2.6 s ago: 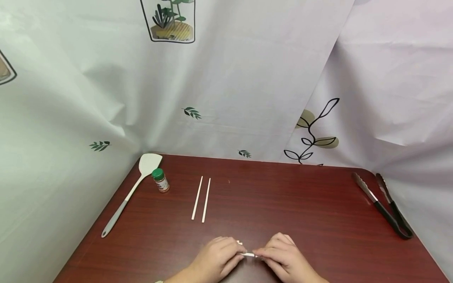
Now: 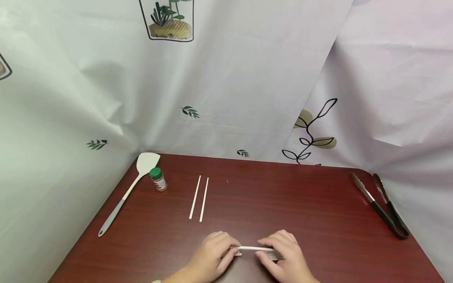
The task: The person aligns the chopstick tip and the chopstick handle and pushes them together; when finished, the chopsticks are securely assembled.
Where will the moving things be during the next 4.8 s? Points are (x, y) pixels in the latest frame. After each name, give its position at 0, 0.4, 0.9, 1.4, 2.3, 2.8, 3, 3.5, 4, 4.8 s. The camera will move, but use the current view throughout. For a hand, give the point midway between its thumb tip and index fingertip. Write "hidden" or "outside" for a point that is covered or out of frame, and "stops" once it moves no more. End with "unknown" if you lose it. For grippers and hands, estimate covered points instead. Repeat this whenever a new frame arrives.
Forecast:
white chopstick handle: (244, 248) (242, 241) (240, 266) (238, 259) (219, 220) (213, 217) (211, 215) (211, 212) (212, 208) (212, 206)
white chopstick tip: (265, 249) (266, 236) (258, 231) (251, 221) (226, 193) (218, 193) (215, 192) (215, 189) stops
left hand: (237, 253) (233, 248) (240, 274) (237, 267) (217, 232) (209, 228) (207, 228) (208, 225) stops
right hand: (256, 251) (263, 238) (259, 221) (250, 213) (221, 195) (213, 194) (211, 193) (210, 191) (211, 189) (214, 183)

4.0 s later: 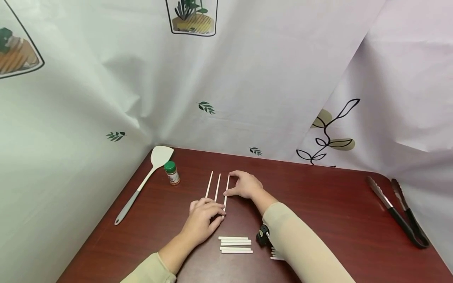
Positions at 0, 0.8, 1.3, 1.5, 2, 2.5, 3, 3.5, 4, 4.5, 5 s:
left hand: (221, 219) (221, 219) (224, 221) (226, 223) (237, 235) (240, 242) stops
right hand: (223, 185) (226, 180) (255, 183) (261, 191) (271, 212) (278, 232) (277, 246) (275, 251) (274, 256) stops

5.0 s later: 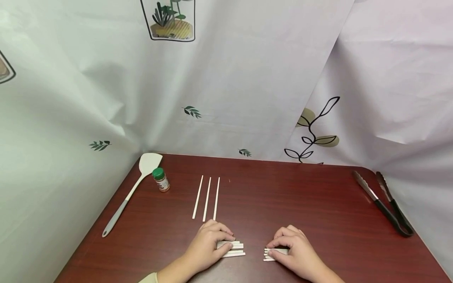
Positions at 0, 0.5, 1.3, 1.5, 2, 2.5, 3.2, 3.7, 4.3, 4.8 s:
white chopstick handle: (232, 242) (231, 243) (231, 239) (238, 245) (243, 253) (245, 257) (246, 258) (247, 257) (249, 259) (250, 260)
white chopstick tip: (277, 250) (277, 250) (268, 246) (262, 251) (256, 261) (257, 260) (257, 261) (268, 261) stops
left hand: (231, 247) (230, 249) (231, 244) (234, 249) (240, 256) (242, 261) (243, 262) (243, 261) (246, 263) (246, 264)
right hand: (265, 256) (266, 255) (263, 248) (258, 255) (252, 265) (252, 265) (252, 266) stops

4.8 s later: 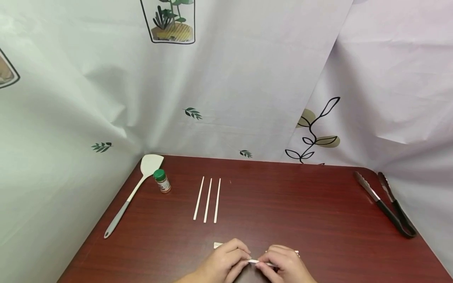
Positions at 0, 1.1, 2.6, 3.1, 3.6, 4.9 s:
white chopstick handle: (251, 261) (246, 242) (229, 220) (225, 215) (225, 211) (226, 211)
white chopstick tip: (268, 264) (274, 228) (236, 193) (228, 190) stops
left hand: (247, 265) (240, 252) (225, 228) (224, 228) (223, 227) (226, 225)
right hand: (254, 270) (272, 226) (234, 189) (224, 188) (223, 188) (228, 194)

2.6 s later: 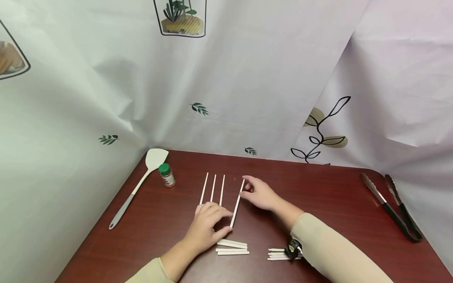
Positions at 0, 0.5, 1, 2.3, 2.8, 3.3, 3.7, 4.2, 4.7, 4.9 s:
white chopstick handle: (234, 217) (230, 212) stops
white chopstick tip: (241, 190) (233, 187) stops
left hand: (229, 225) (228, 225) (227, 223) (230, 222) (233, 230) (239, 238) (239, 243) (239, 248) (240, 253) (240, 254)
right hand: (239, 187) (229, 185) (227, 185) (232, 191) (252, 202) (261, 226) (268, 237) (271, 244) (269, 252) (268, 255)

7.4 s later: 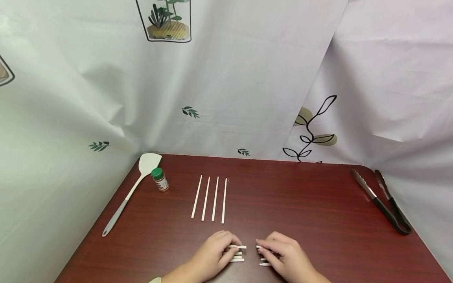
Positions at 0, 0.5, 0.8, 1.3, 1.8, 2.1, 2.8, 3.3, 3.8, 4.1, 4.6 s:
white chopstick handle: (238, 247) (241, 250) (244, 254) (245, 255) (245, 255) (247, 253) (249, 254) (250, 257) (250, 248) (249, 268) (251, 264)
white chopstick tip: (260, 247) (255, 254) (254, 256) (253, 257) (254, 256) (265, 255) (264, 257) (265, 260) (270, 236) (268, 235) (259, 226)
left hand: (238, 252) (240, 256) (242, 260) (242, 262) (243, 261) (243, 260) (246, 261) (249, 263) (244, 259) (250, 278) (251, 275)
right hand: (255, 250) (252, 260) (252, 261) (252, 263) (252, 262) (253, 262) (251, 262) (251, 264) (265, 240) (268, 228) (259, 220)

